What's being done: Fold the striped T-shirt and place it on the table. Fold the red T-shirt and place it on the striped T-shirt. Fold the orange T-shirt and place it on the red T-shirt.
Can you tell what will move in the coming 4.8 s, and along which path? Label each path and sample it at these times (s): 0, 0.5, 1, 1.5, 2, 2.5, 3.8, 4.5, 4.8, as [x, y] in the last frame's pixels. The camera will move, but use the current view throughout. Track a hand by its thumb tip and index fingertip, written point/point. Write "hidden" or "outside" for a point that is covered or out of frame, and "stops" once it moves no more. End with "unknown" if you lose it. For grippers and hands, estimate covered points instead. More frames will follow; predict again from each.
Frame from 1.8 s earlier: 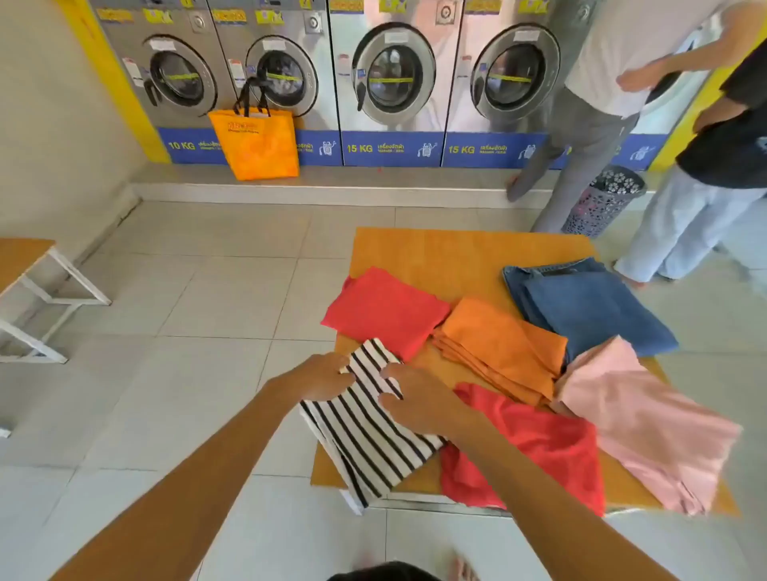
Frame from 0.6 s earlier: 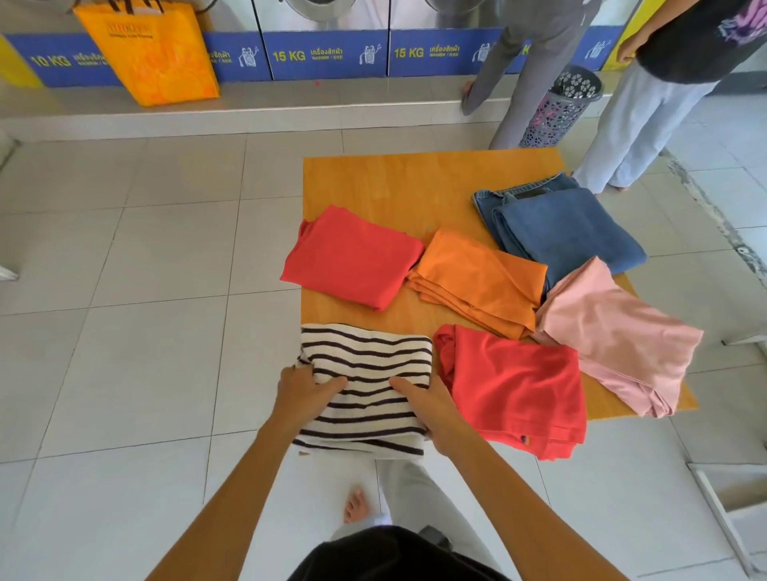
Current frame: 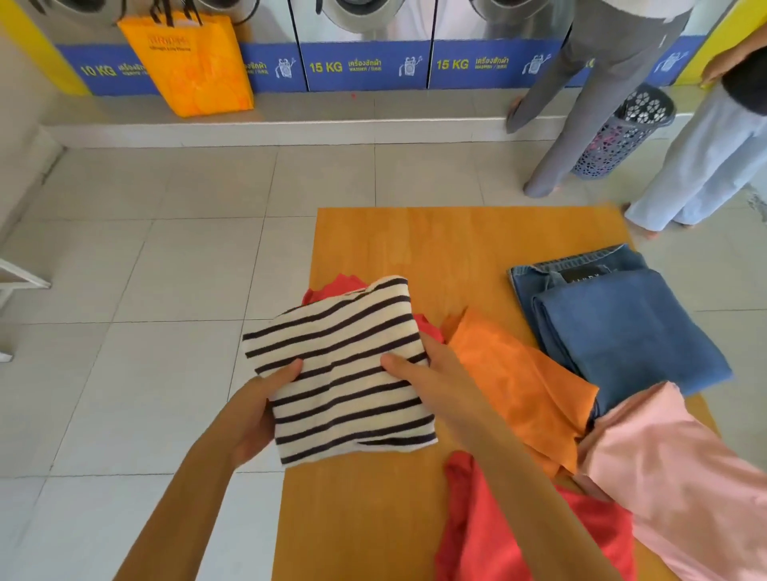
black and white striped T-shirt: [344, 371] [373, 228] [366, 232] stops
small red T-shirt: [342, 287] [342, 287] [342, 287] [375, 369] [361, 341] [367, 316] [363, 309] stops
orange T-shirt: [527, 386] [527, 386] [527, 386] [527, 386] [527, 386] [527, 386] [490, 392] [369, 413] [368, 414]
left hand: [301, 369]/[313, 362] [344, 223]/[340, 217] [327, 226]/[303, 220] [344, 329]/[314, 326] [326, 317]/[320, 319] [331, 300]/[317, 313] [473, 355]/[457, 363] [315, 385]/[300, 393] [312, 409]/[281, 391]
right hand: [382, 357]/[383, 335] [403, 214]/[406, 212] [407, 220]/[412, 233] [413, 379]/[428, 397] [401, 320]/[408, 319] [406, 306]/[415, 307] [535, 384]/[535, 403] [421, 382]/[428, 391] [440, 395]/[442, 389]

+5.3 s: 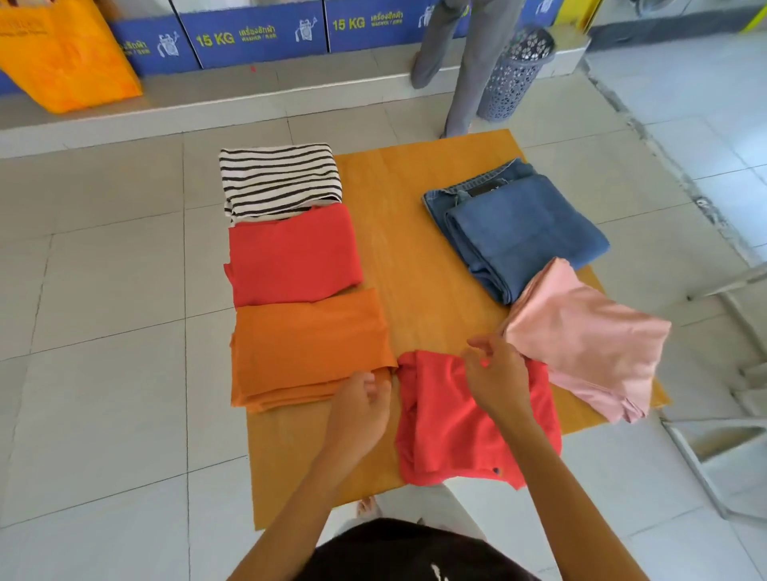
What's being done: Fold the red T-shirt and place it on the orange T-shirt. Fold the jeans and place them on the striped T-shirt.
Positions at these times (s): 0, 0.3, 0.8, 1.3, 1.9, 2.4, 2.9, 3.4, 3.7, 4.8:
larger red T-shirt: [470, 419] [472, 417] [387, 451] [334, 447] [332, 451] [312, 435] stops
left hand: [387, 381]/[382, 385] [452, 394]/[426, 397] [333, 433]/[328, 423] [264, 445]/[259, 450] [274, 463]/[237, 437] [377, 394]/[369, 370] [481, 288]/[470, 275] [493, 240]/[470, 259] [495, 235]/[474, 257] [464, 212]/[448, 213]
right hand: [468, 354]/[470, 345] [506, 394]/[557, 399] [432, 403]/[437, 403] [373, 396]/[379, 381] [385, 426]/[395, 393] [422, 376]/[431, 350] [561, 269]/[556, 259] [556, 216]/[570, 208] [548, 214]/[566, 217] [529, 213]/[538, 216]

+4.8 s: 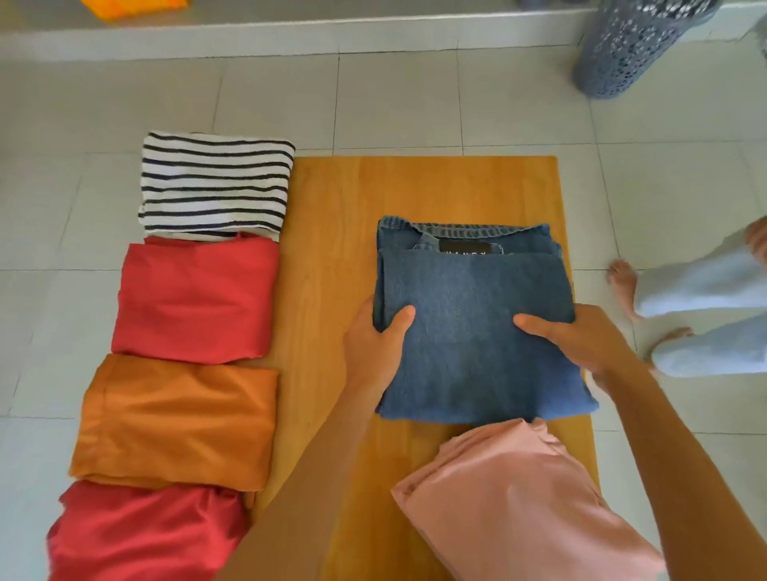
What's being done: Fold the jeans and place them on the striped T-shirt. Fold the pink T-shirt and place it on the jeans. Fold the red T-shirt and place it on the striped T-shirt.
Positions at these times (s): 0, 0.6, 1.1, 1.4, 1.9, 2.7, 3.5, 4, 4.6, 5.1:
blue jeans: [477, 321] [348, 208] stops
pink T-shirt: [521, 509] [521, 509] [521, 509] [521, 509] [529, 530] [469, 494] [362, 345] [360, 351] stops
left hand: [412, 305]/[398, 292] [286, 200]/[276, 199] [322, 269]/[298, 237] [433, 392]/[424, 363] [505, 484]/[464, 444] [432, 466]/[417, 428] [299, 353]/[296, 335] [279, 390]/[256, 351] [199, 382]/[201, 356] [100, 356]/[101, 328]
right hand: [518, 319]/[537, 319] [410, 203]/[415, 203] [448, 266]/[445, 255] [495, 382]/[489, 365] [612, 570]/[679, 580] [546, 480]/[561, 483] [432, 351]/[443, 349] [445, 369]/[457, 344] [289, 356]/[299, 324] [197, 364]/[216, 331]

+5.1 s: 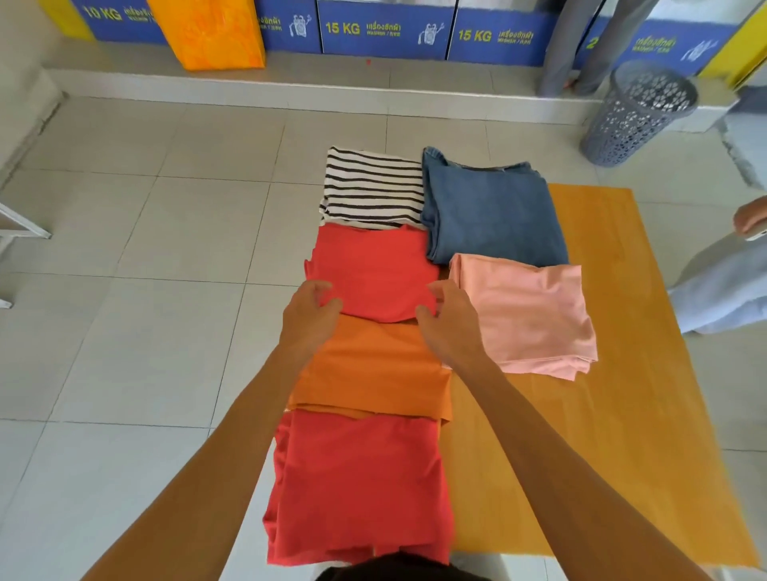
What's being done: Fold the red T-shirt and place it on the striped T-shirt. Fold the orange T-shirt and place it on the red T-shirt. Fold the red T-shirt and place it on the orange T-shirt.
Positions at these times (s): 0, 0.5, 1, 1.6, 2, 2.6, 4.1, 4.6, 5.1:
small red T-shirt: [373, 272] [372, 272] [368, 275] [372, 188] [378, 189] [370, 221] stops
orange T-shirt: [373, 369] [373, 369] [373, 369] [373, 369] [373, 369] [373, 369] [386, 175] [379, 173] [377, 174]
left hand: [338, 297]/[330, 279] [338, 279]/[312, 263] [341, 241]/[326, 253] [340, 177]/[328, 184] [334, 181]/[323, 178] [330, 289]/[320, 277] [340, 162]/[326, 164] [338, 173]/[323, 191] [316, 280]/[316, 277]
right hand: [422, 305]/[429, 283] [420, 284]/[438, 270] [413, 256]/[418, 259] [416, 177]/[422, 182] [422, 183]/[434, 186] [427, 258]/[426, 260] [440, 160]/[441, 151] [429, 165]/[431, 174] [443, 215]/[449, 207]

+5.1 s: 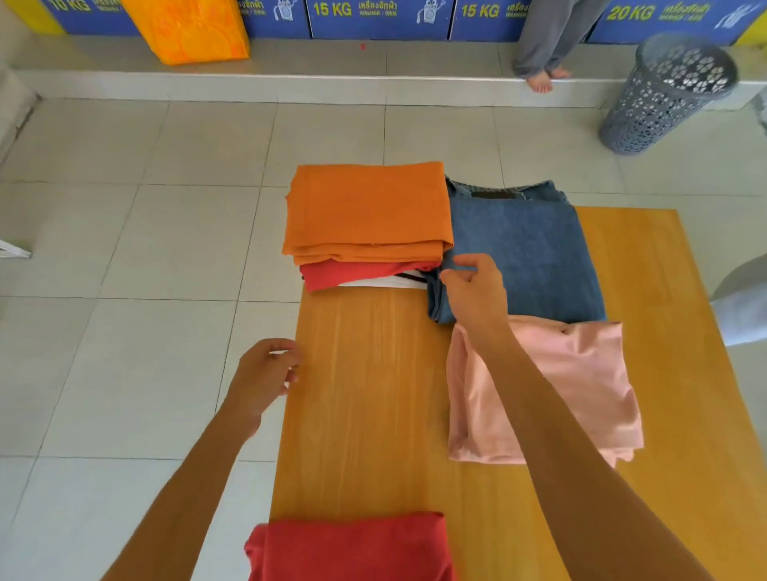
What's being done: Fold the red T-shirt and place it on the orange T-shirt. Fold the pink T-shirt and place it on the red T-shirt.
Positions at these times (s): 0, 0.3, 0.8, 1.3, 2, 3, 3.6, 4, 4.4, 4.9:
larger red T-shirt: [351, 551] [351, 551] outside outside [379, 243] [377, 212] stops
pink T-shirt: [545, 389] [545, 389] [545, 389] [545, 389] [545, 389] [545, 389] [538, 396] [503, 410] [415, 225] [372, 184]
left hand: [296, 354]/[297, 348] [297, 479]/[299, 467] outside/[254, 578] outside/[304, 551] [320, 214]/[314, 216] [399, 256]/[383, 216] [493, 378]/[477, 396] [460, 381]/[457, 365] [350, 186]/[351, 186] [309, 166]/[304, 177]
right hand: [450, 270]/[457, 259] [445, 445]/[445, 439] [413, 574]/[438, 580] [407, 575]/[430, 557] [437, 209]/[463, 211] [491, 241]/[493, 234] [595, 385]/[608, 406] [552, 402]/[552, 398] [495, 201]/[488, 207] [425, 162]/[440, 177]

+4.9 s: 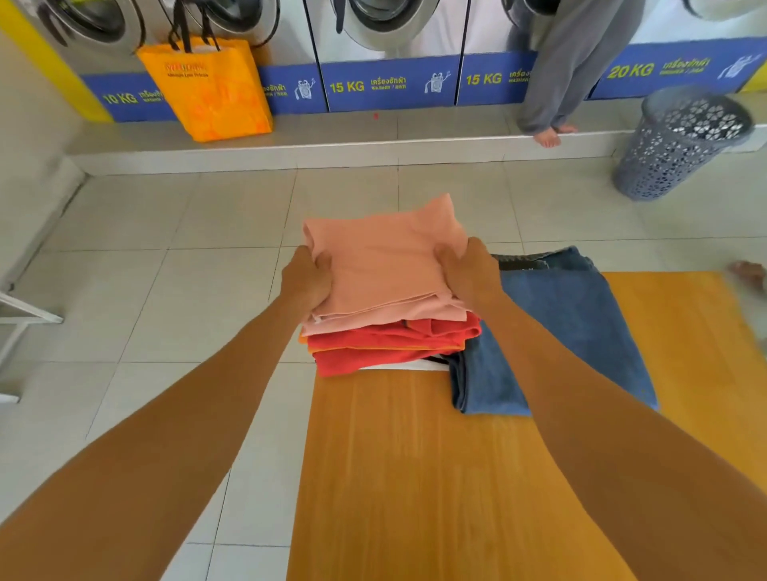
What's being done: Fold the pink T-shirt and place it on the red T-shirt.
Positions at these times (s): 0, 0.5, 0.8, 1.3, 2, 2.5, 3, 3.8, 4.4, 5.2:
left hand: [322, 250]/[317, 259] [311, 222]/[318, 237] [331, 228]/[326, 253] [301, 236]/[297, 225] [395, 280]/[387, 248] [356, 315]/[351, 315] [313, 320]/[316, 314] [393, 241]/[382, 226] [375, 237]/[367, 216] [383, 231]/[384, 223]
right hand: [440, 241]/[457, 254] [463, 251]/[475, 248] [381, 231]/[375, 204] [429, 248]/[445, 224] [462, 275]/[478, 312] [470, 313]/[482, 340] [410, 241]/[408, 234] [462, 263]/[474, 271] [407, 229]/[420, 225] [447, 205]/[440, 189]

